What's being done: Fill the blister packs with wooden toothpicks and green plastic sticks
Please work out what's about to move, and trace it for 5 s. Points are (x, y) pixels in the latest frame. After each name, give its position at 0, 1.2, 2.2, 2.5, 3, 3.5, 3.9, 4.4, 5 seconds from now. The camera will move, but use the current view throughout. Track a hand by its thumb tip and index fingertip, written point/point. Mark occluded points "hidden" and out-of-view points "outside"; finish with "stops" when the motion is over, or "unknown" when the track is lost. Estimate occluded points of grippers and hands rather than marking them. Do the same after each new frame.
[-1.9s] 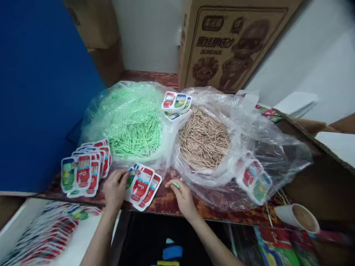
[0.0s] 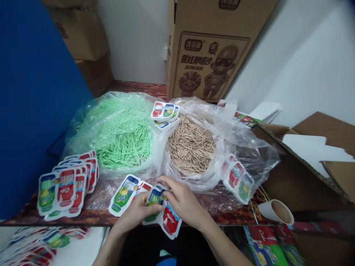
red and green twin-bottle blister pack: (164, 211) (166, 194) (165, 195) (163, 193) (156, 192) (154, 195) stops
left hand: (163, 207)/(161, 205) (169, 191)/(166, 196) (167, 192)/(163, 192) (166, 191)/(161, 193) (157, 191)/(155, 190) (156, 193)/(154, 192) (159, 194)/(156, 192) (157, 193)/(154, 192) (154, 194)/(152, 192)
right hand: (167, 192)/(157, 183) (168, 183)/(179, 192) (171, 184)/(174, 192) (173, 177)/(175, 184) (206, 146)/(199, 138) (207, 146)/(201, 140) (206, 141)/(201, 140) (205, 143)/(201, 142) (201, 136)/(198, 137)

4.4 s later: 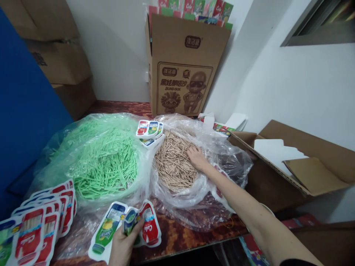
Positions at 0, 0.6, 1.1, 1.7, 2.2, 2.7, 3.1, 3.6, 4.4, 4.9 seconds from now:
red and green twin-bottle blister pack: (142, 223) (140, 223) (140, 227) (141, 228) (142, 227) (144, 229) (129, 221) (125, 224) (127, 227) (129, 227)
small bunch of wooden toothpicks: hidden (186, 151) (188, 156) (190, 155) (183, 165) (190, 155) (171, 185) (163, 216) stops
left hand: (145, 219)/(142, 219) (142, 221)/(139, 219) (142, 223)/(138, 217) (144, 223)/(141, 219) (145, 224)/(142, 220) (148, 225)/(144, 221) (132, 221)/(127, 215) (126, 221)/(123, 219) (129, 223)/(125, 219) (130, 224)/(127, 220)
right hand: (190, 156)/(187, 155) (185, 150)/(183, 151) (182, 152)/(184, 152) (186, 151)/(188, 149) (179, 162)/(179, 160) (189, 153)/(189, 152) (168, 185)/(165, 182) (159, 218)/(155, 220) stops

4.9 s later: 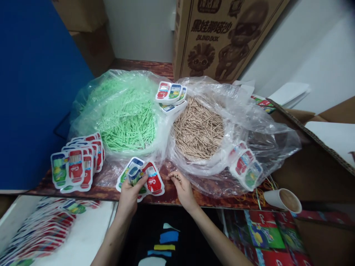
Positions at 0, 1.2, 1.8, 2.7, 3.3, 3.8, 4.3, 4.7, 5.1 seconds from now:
red and green twin-bottle blister pack: (146, 178) (166, 187) (165, 183) (69, 176) (77, 170) (80, 173) (70, 185) (70, 182) hidden
small bunch of wooden toothpicks: (175, 177) (180, 156) (174, 170) hidden hidden hidden hidden hidden hidden
thick stack of filled blister packs: (79, 163) (79, 163) (79, 163) (79, 163) (79, 163) (76, 161) (57, 173) stops
left hand: (147, 176)/(144, 173) (168, 186)/(166, 184) (165, 183)/(164, 183) (71, 175)/(68, 173) (74, 167)/(47, 164) (79, 165)/(73, 161) (66, 175)/(58, 168) (63, 175)/(45, 164) (70, 182)/(58, 175)
right hand: (172, 177)/(169, 178) (181, 151)/(179, 151) (171, 172)/(168, 164) (172, 175)/(169, 175) (102, 159)/(103, 154) (90, 157)/(98, 143) (83, 172)/(78, 151) (86, 172)/(78, 160) (86, 185)/(77, 153)

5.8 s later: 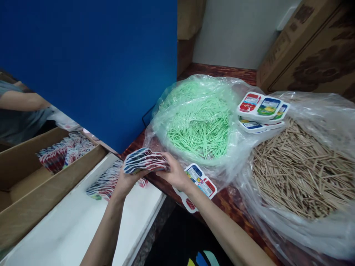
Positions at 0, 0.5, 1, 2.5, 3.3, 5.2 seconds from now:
thick stack of filled blister packs: (146, 163) (147, 165) (148, 161) (150, 190) stops
left hand: (150, 167)/(146, 154) (149, 171)/(145, 156) (150, 171)/(148, 164) (153, 194)/(150, 188) (146, 193)/(147, 186) (142, 175)/(140, 173)
right hand: (158, 171)/(155, 154) (157, 175)/(155, 158) (155, 176)/(158, 149) (153, 214)/(152, 212) (155, 215)/(153, 211) (154, 215)/(153, 215)

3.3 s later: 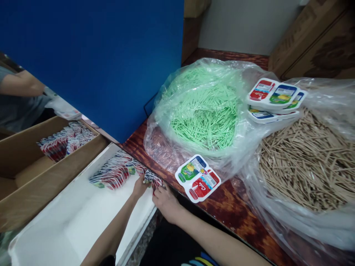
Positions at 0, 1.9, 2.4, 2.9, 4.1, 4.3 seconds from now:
thick stack of filled blister packs: (153, 180) (152, 179) (153, 180) (161, 182) stops
left hand: (148, 184)/(149, 177) (144, 166)/(141, 164) unknown
right hand: (157, 205)/(155, 201) (156, 205)/(156, 204) (157, 205)/(156, 205) (156, 223)/(156, 211) (229, 156)/(228, 158) (222, 147)/(219, 149)

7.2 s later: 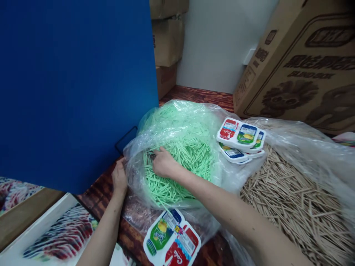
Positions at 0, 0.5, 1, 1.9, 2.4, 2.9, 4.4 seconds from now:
thin stack of empty blister packs: (172, 241) (172, 241) (172, 241) (172, 241) (172, 241) (172, 241) (173, 230)
left hand: (118, 163)/(126, 159) (117, 163)/(127, 160) (134, 176)/(119, 163) (135, 197)/(129, 180) (169, 220)/(173, 214) (170, 225)/(176, 214) (176, 244)/(170, 228)
right hand: (155, 167)/(157, 169) (168, 170)/(173, 172) (147, 187)/(147, 182) (179, 187)/(170, 187) (179, 201)/(170, 198) (190, 207)/(177, 204) outside/(221, 253)

